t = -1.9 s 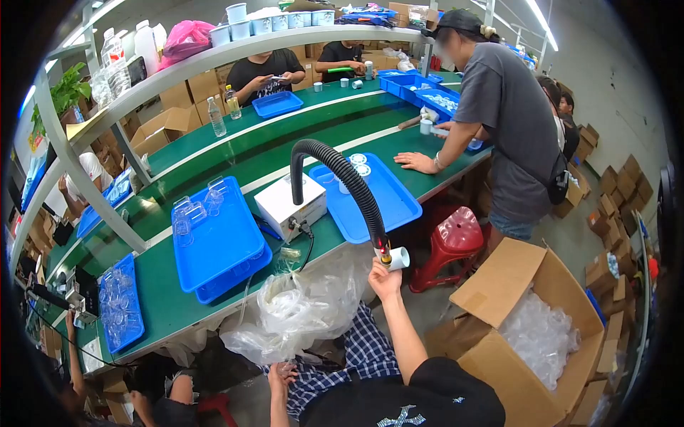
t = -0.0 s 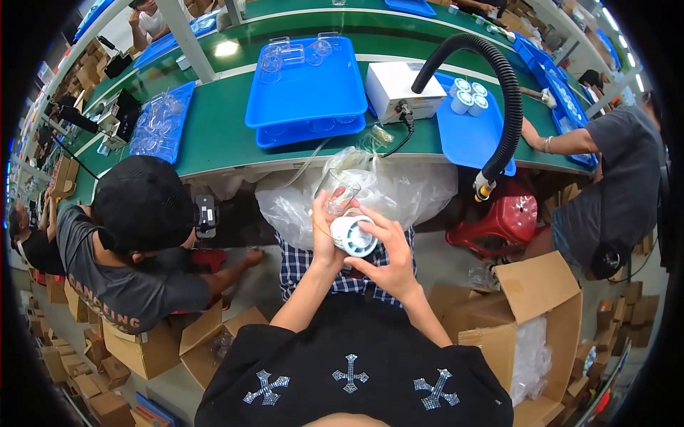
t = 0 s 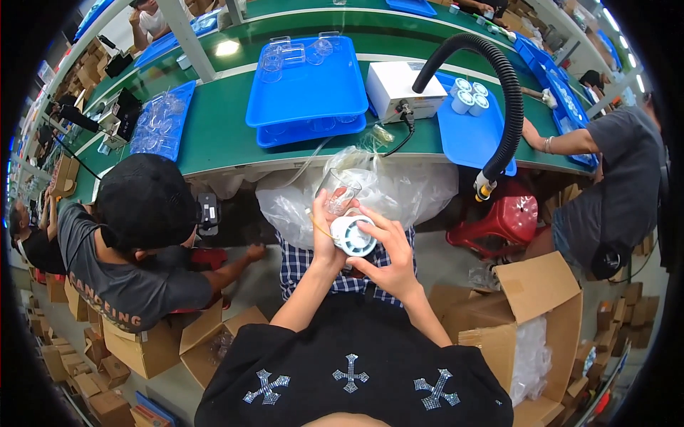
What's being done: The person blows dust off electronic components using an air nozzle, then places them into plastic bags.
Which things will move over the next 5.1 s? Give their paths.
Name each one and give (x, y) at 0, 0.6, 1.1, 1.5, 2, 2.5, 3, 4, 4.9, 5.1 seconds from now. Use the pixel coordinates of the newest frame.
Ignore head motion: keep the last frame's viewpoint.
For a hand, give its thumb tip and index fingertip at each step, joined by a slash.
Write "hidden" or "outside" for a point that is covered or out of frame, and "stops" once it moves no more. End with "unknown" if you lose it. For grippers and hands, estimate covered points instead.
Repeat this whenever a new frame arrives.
clear plastic cylindrical cover: (340, 193) (321, 193) (323, 195) (324, 197) (318, 194) (320, 193) (313, 194) (316, 196) (327, 196) (329, 198)
left hand: (320, 191)/(345, 188) (303, 197)/(318, 180) (314, 201)/(314, 183) (312, 198)/(320, 186) (309, 199)/(312, 184) (321, 206)/(310, 183) (317, 206)/(302, 184) (321, 207)/(309, 185) (316, 200)/(322, 186) (312, 196)/(329, 190)
right hand: (355, 256)/(364, 222) (358, 247)/(370, 229) (360, 245)/(370, 230) (362, 240)/(368, 224) (360, 238)/(366, 225) (369, 230)/(364, 237) (360, 237)/(356, 243) (359, 250)/(365, 229) (370, 241)/(370, 223) (363, 246)/(359, 225)

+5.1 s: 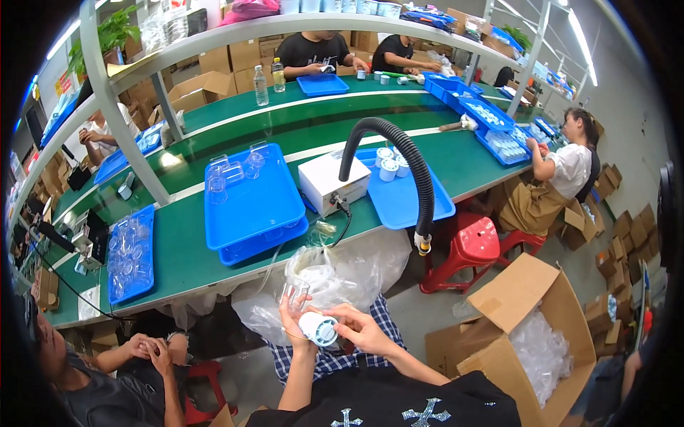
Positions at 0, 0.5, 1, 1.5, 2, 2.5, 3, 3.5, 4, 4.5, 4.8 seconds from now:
light blue cylindrical fan housing with wire: (318, 328) (321, 328) (293, 323) (288, 329) (317, 325) (312, 326) (311, 326) (321, 323) (320, 320) (310, 344) (325, 349)
clear plastic cylindrical cover: (295, 297) (292, 296) (265, 292) (267, 291) (291, 283) (284, 283) (278, 282) (290, 288) (295, 290) (323, 305) hidden
left hand: (280, 299)/(293, 289) (284, 299)/(288, 287) (260, 296)/(262, 286) (255, 293)/(273, 285) (280, 288)/(296, 277) (273, 292)/(286, 279) (276, 291)/(282, 278) (291, 293)/(285, 282) (286, 292)/(289, 286) (313, 303)/(337, 303) (257, 291)/(270, 292)
right hand: (336, 328)/(327, 312) (334, 337)/(327, 319) (298, 320)/(294, 311) (299, 341)/(292, 315) (328, 331)/(320, 313) (324, 332)/(314, 313) (327, 328)/(312, 312) (330, 320)/(322, 311) (321, 312)/(313, 306) (324, 355)/(304, 336) (324, 361)/(316, 342)

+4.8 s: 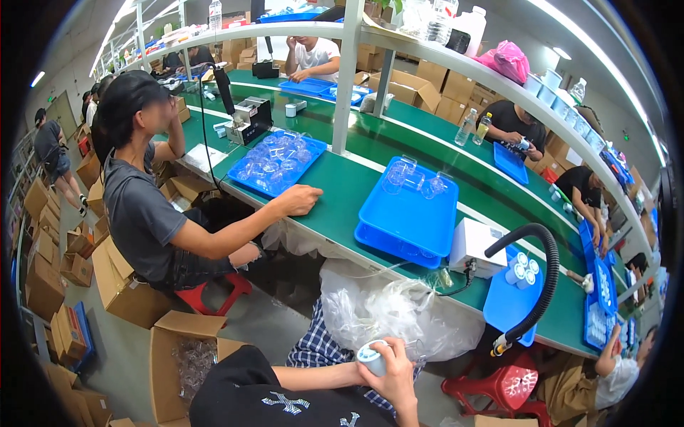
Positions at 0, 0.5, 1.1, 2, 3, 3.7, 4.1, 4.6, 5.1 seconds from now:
light blue cylindrical fan housing with wire: (373, 358) (369, 357) (381, 348) (391, 348) (414, 356) (410, 353) (410, 355) (412, 358) (413, 361)
clear plastic cylindrical cover: hidden hidden hidden (407, 301) (303, 345) (319, 343) (328, 343) (343, 351) (345, 363)
left hand: (357, 276)/(366, 285) (321, 194)/(327, 199) (377, 310)/(391, 321) (388, 293)/(407, 304) (321, 377)/(297, 393) (326, 343)/(318, 368) (331, 338)/(333, 372) (341, 336)/(352, 376) (337, 335)/(357, 378)
right hand: (361, 365)/(373, 347) (359, 357)/(372, 342) (369, 350)/(390, 332) (373, 355)/(409, 343) (401, 375)/(443, 344) (409, 370)/(437, 337) (410, 373)/(438, 339) (411, 376)/(439, 340) (411, 379)/(440, 344)

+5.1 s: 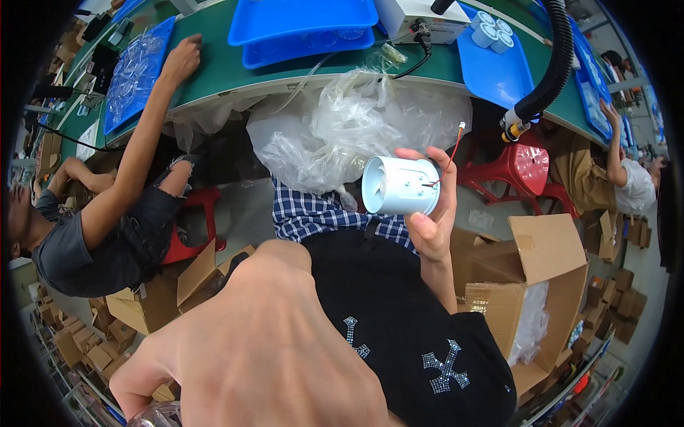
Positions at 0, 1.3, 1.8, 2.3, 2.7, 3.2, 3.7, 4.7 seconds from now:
light blue cylindrical fan housing with wire: (401, 186) (470, 138) (497, 140) (507, 192) (488, 180) (384, 133) (346, 153) (388, 134)
clear plastic cylindrical cover: (156, 416) (311, 180) (352, 167) (479, 146) (450, 133) (297, 133) (329, 149) (379, 129)
left hand: (128, 334)/(219, 419) (230, 183)/(331, 161) (333, 154)/(360, 146) (476, 129)/(480, 150) (451, 105)/(459, 123) (282, 107)/(299, 112) (320, 120)/(339, 136) (376, 151)/(355, 104)
right hand: (411, 218)/(429, 144) (481, 144)/(469, 133) (497, 132)/(491, 122) (523, 197)/(512, 186) (509, 180)/(496, 171) (395, 141)/(400, 113) (361, 180)/(356, 143) (384, 177)/(411, 122)

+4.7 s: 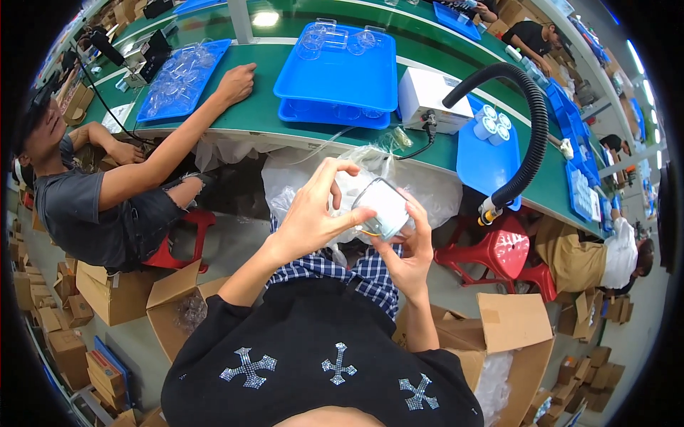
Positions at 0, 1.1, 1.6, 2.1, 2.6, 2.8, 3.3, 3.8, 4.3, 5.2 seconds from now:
light blue cylindrical fan housing with wire: (383, 209) (382, 240) (415, 240) (453, 213) (447, 242) (444, 240) (444, 240) (451, 237) (482, 230) hidden
clear plastic cylindrical cover: (376, 204) (373, 237) (370, 227) (375, 230) (378, 235) (379, 237) (382, 240) (395, 231) (406, 235) (423, 218)
left hand: (370, 220)/(363, 180) (372, 268)/(393, 212) (368, 264)/(385, 203) (374, 261)/(391, 204) (376, 265)/(393, 210) (378, 265)/(394, 211) (380, 267)/(397, 214) (392, 256)/(404, 213) (403, 256)/(415, 217) (415, 210)/(423, 205)
right hand: (372, 242)/(402, 203) (374, 274)/(401, 218) (403, 270)/(441, 225) (439, 231)/(471, 213) (468, 255)/(427, 221) (462, 254)/(422, 220) (461, 252)/(423, 221) (462, 248)/(443, 229) (488, 238)/(470, 215) (403, 251)/(400, 249)

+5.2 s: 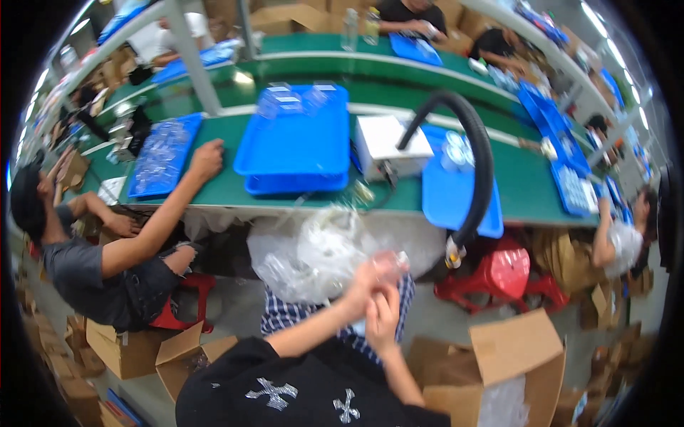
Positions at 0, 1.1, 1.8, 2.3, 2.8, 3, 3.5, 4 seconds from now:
light blue cylindrical fan housing with wire: hidden (368, 293) (389, 310) (423, 304) (391, 287) (378, 275) (334, 300) (328, 300)
clear plastic cylindrical cover: (389, 267) (349, 283) (325, 283) (339, 270) (339, 277) (321, 282) (295, 291) (319, 297)
left hand: (378, 261)/(389, 254) (345, 290)/(347, 268) (336, 301)/(331, 265) (344, 296)/(341, 246) (340, 308)/(347, 254) (325, 316)/(328, 258) (289, 319)/(311, 269) (315, 329)/(336, 279)
right hand: (373, 302)/(371, 300) (390, 296)/(374, 273) (408, 285)/(372, 280) (441, 277)/(410, 278) (372, 295)/(394, 267) (359, 282)/(373, 258) (337, 320)/(344, 288) (332, 333)/(344, 275)

